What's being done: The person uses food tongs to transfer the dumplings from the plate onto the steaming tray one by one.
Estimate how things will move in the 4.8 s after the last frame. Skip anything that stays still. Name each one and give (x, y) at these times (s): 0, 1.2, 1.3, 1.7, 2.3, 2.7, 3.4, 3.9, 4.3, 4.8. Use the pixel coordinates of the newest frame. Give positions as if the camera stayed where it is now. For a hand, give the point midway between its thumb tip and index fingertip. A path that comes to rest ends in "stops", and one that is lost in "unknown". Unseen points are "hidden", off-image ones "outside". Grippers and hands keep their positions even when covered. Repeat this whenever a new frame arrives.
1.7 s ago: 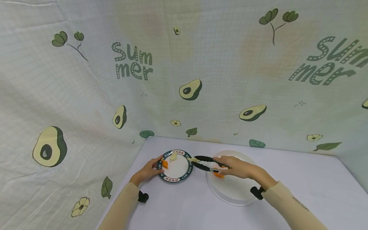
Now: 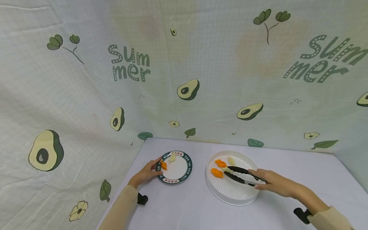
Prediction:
black and steel food tongs: (251, 178) (252, 179) (253, 179) (250, 175) (236, 169) (219, 165) (197, 165) (188, 168) (183, 170) (180, 172)
right hand: (253, 182) (255, 183) (256, 182) (252, 178) (237, 170) (220, 166) (197, 166) (188, 168) (182, 172) (179, 174)

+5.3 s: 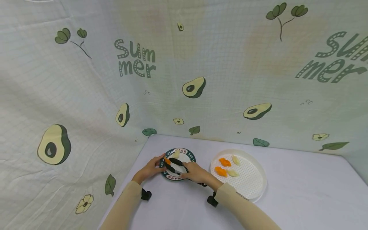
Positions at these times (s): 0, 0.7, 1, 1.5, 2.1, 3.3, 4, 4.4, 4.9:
black and steel food tongs: (183, 170) (183, 170) (185, 170) (190, 170) (198, 170) (239, 176) (245, 184) (247, 189) (250, 192)
orange dumpling: (168, 162) (168, 161) (170, 161) (173, 160) (180, 158) (214, 160) (221, 166) (222, 172) (224, 176)
right hand: (182, 172) (182, 172) (184, 172) (189, 171) (198, 171) (240, 177) (249, 186) (249, 190) (251, 194)

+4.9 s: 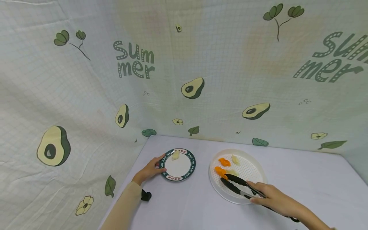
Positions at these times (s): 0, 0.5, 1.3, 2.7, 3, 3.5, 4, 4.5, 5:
black and steel food tongs: (249, 191) (249, 192) (250, 190) (222, 170) (205, 167) (191, 167) (187, 169) stops
right hand: (250, 193) (251, 194) (252, 193) (219, 168) (205, 166) (190, 169) (187, 169) stops

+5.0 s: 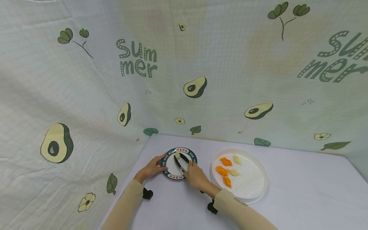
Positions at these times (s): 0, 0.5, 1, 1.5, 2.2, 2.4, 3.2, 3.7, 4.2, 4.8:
black and steel food tongs: (187, 169) (189, 170) (191, 170) (193, 171) (200, 174) (206, 174) (234, 176) (244, 177) (256, 179) (264, 182)
cream-white dumpling: (178, 155) (179, 157) (180, 158) (181, 160) (186, 161) (191, 161) (215, 158) (226, 159) (237, 161) (246, 164)
right hand: (187, 169) (189, 170) (191, 170) (193, 172) (200, 176) (206, 176) (234, 177) (245, 179) (258, 182) (267, 183)

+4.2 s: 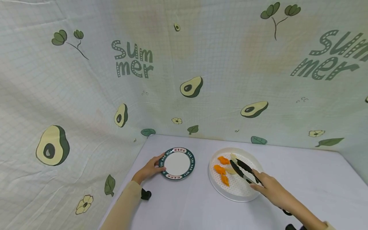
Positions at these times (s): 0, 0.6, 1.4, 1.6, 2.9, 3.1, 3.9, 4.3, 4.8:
black and steel food tongs: (253, 177) (261, 180) (262, 182) (262, 181) (236, 175) (228, 174) (196, 174) (193, 174) (189, 176)
cream-white dumpling: (234, 160) (243, 163) (244, 166) (244, 167) hidden hidden (244, 168) stops
right hand: (254, 180) (263, 181) (264, 183) (265, 182) (237, 174) (230, 172) (196, 174) (192, 175) (189, 176)

